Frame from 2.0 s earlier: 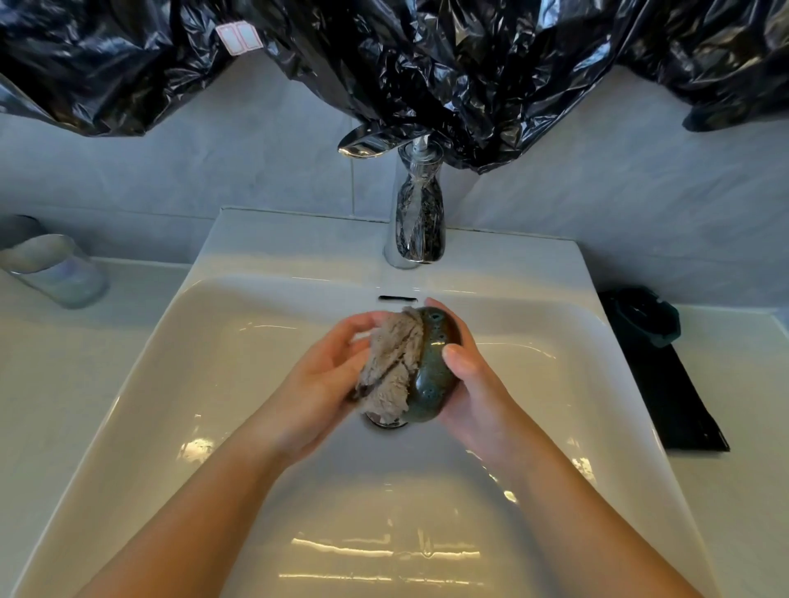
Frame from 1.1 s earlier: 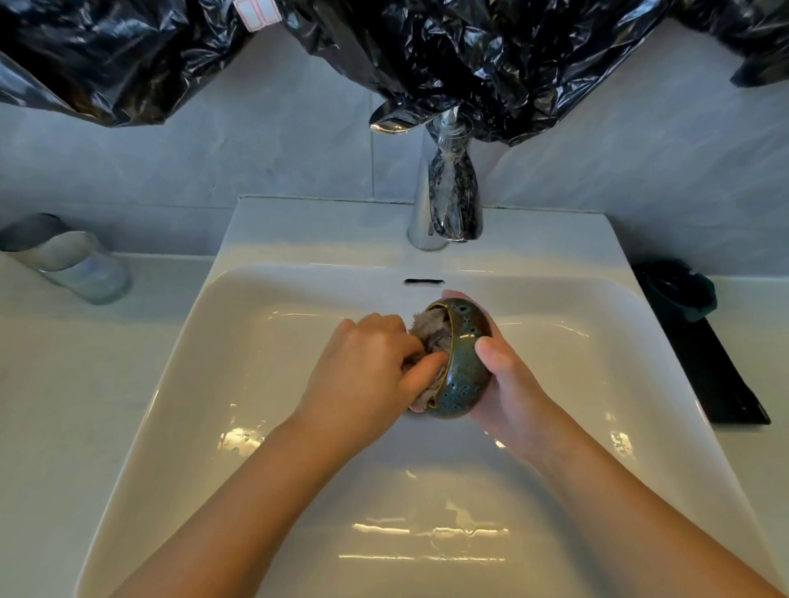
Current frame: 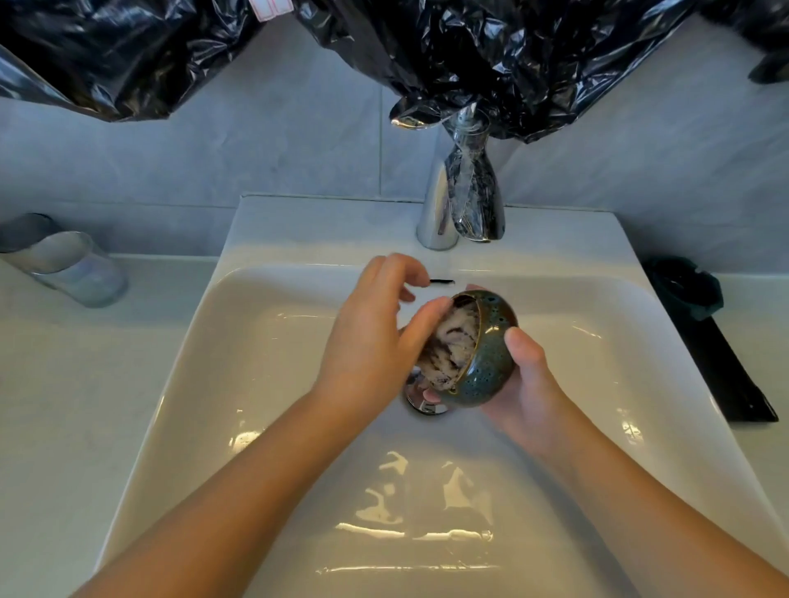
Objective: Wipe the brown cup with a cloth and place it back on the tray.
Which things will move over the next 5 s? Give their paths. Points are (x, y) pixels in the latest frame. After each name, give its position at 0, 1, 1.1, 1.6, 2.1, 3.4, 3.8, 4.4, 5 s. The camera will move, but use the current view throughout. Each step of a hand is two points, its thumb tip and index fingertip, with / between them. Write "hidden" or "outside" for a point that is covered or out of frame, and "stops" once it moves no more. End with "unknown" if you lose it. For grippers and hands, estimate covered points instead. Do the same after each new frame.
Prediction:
brown and green ceramic cup: (473, 348) (472, 351) (474, 353) (455, 364) (469, 365) (440, 377) (457, 364) (467, 350) (476, 331)
gray-brown cloth: (449, 345) (452, 341) (456, 338) (434, 356) (439, 380) (414, 363) (438, 354) (385, 369) (415, 382)
left hand: (447, 292)/(431, 287) (419, 336)/(435, 331) (429, 361)/(454, 349) (447, 339)/(433, 353) (430, 369)/(468, 347) (415, 341)/(397, 351) (423, 383)/(446, 336) (339, 361)/(366, 355) (393, 325)/(417, 309)
right hand: (491, 328)/(450, 297) (499, 318)/(425, 315) (501, 320)/(424, 316) (464, 349)/(438, 305) (494, 332)/(420, 323) (453, 358)/(417, 318) (474, 340)/(414, 326) (483, 339)/(452, 293) (520, 306)/(442, 295)

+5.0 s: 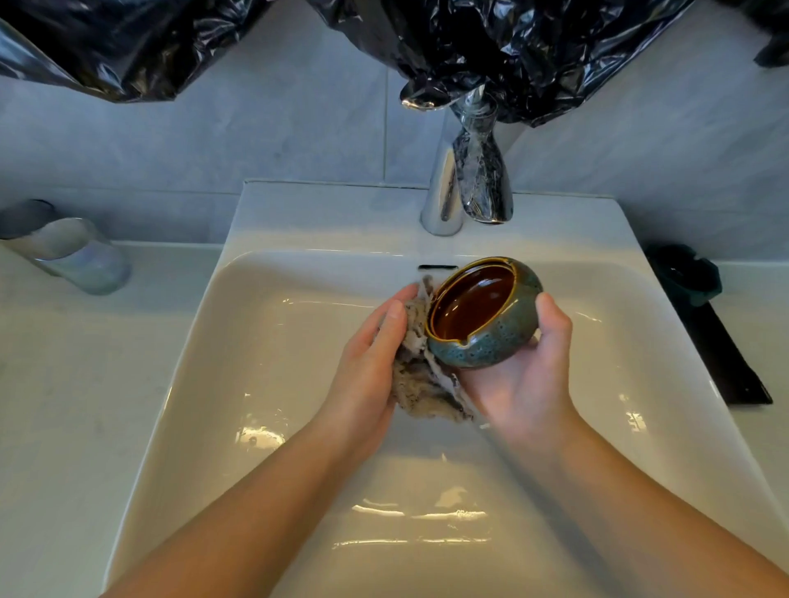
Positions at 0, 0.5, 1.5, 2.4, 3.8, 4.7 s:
brown and green ceramic cup: (483, 313) (449, 316) (423, 334) (428, 345) (418, 362) (426, 377)
gray-brown cloth: (422, 365) (399, 359) (367, 332) (376, 339) (366, 347) (369, 368)
left hand: (400, 308)/(423, 294) (410, 327)/(397, 299) (383, 324)/(383, 277) (390, 325)/(397, 285) (382, 340)/(398, 303) (391, 362)/(408, 321)
right hand: (528, 287)/(449, 279) (480, 300)/(465, 275) (454, 317)/(446, 293) (464, 320)/(440, 302) (453, 330)/(425, 320) (450, 332)/(417, 338)

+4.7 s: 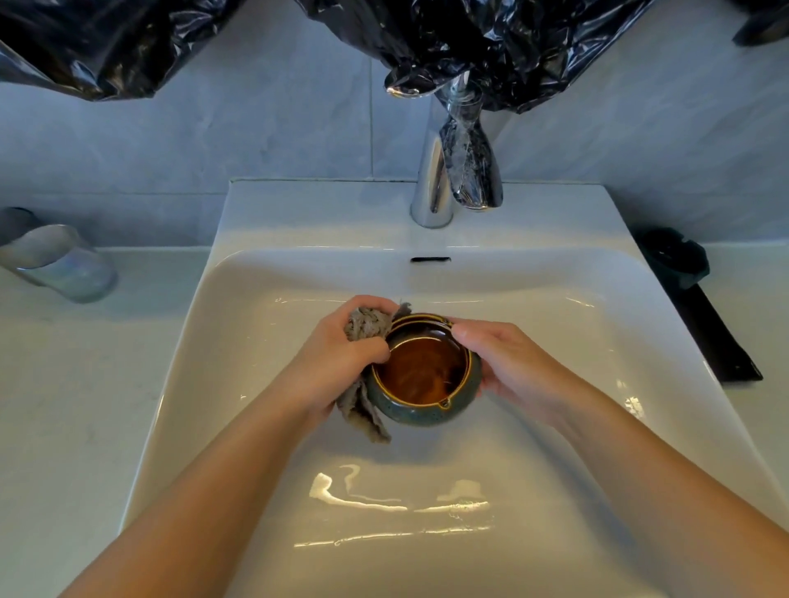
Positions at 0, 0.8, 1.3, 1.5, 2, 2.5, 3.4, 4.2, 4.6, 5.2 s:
brown and green ceramic cup: (423, 369) (407, 382) (428, 349) (433, 347) (452, 323) (465, 298) (435, 335) (452, 324) (441, 334) (448, 334)
gray-brown cloth: (365, 363) (353, 368) (383, 363) (386, 352) (394, 339) (414, 364) (395, 320) (410, 328) (397, 321) (397, 333)
left hand: (387, 355)/(402, 314) (385, 354)/(397, 325) (415, 296)/(422, 292) (393, 304)/(399, 272) (407, 310)/(410, 269) (413, 315)/(429, 299) (398, 305)/(419, 277) (421, 326)/(432, 289) (407, 324)/(419, 297) (400, 317)/(411, 289)
right hand: (444, 323)/(412, 330) (428, 336)/(410, 320) (397, 396)/(431, 296) (400, 388)/(416, 305) (459, 301)/(393, 297) (448, 325)/(449, 274) (425, 362)/(424, 295) (445, 316)/(412, 308) (439, 326)/(399, 314) (452, 322)/(400, 312)

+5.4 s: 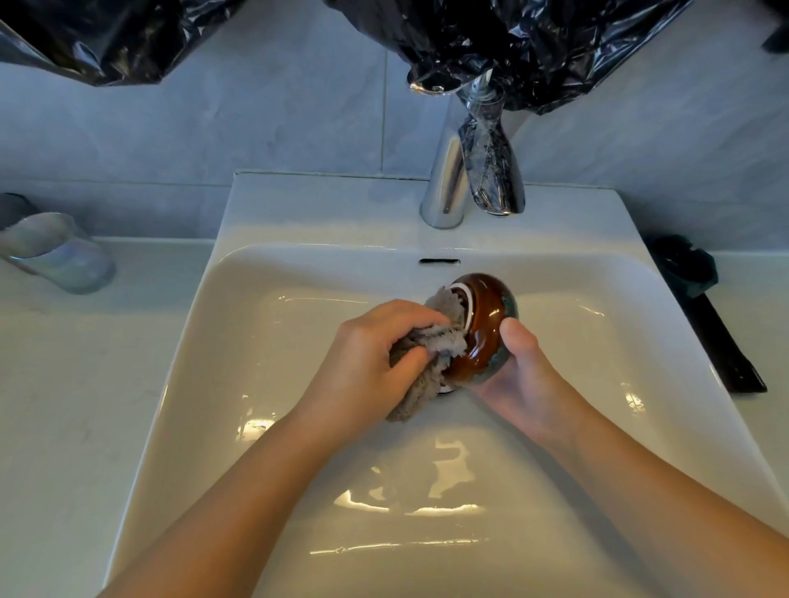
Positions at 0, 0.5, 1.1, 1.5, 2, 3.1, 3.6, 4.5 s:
brown and green ceramic cup: (477, 328) (475, 321) (463, 394) (426, 383) (446, 389) outside (720, 341) (699, 350)
gray-brown cloth: (428, 350) (381, 324) (110, 377) (158, 410) outside hidden hidden hidden
left hand: (424, 342)/(441, 317) (367, 321)/(383, 292) (113, 350)/(137, 340) (182, 384)/(177, 367) (391, 343)/(405, 331) outside (694, 338)/(662, 318) (686, 348)/(662, 300)
right hand: (475, 313)/(417, 313) (507, 308)/(427, 294) (522, 404)/(422, 339) (467, 392)/(391, 343) (411, 441)/(442, 306) outside (752, 344)/(738, 333) (727, 346)/(712, 326)

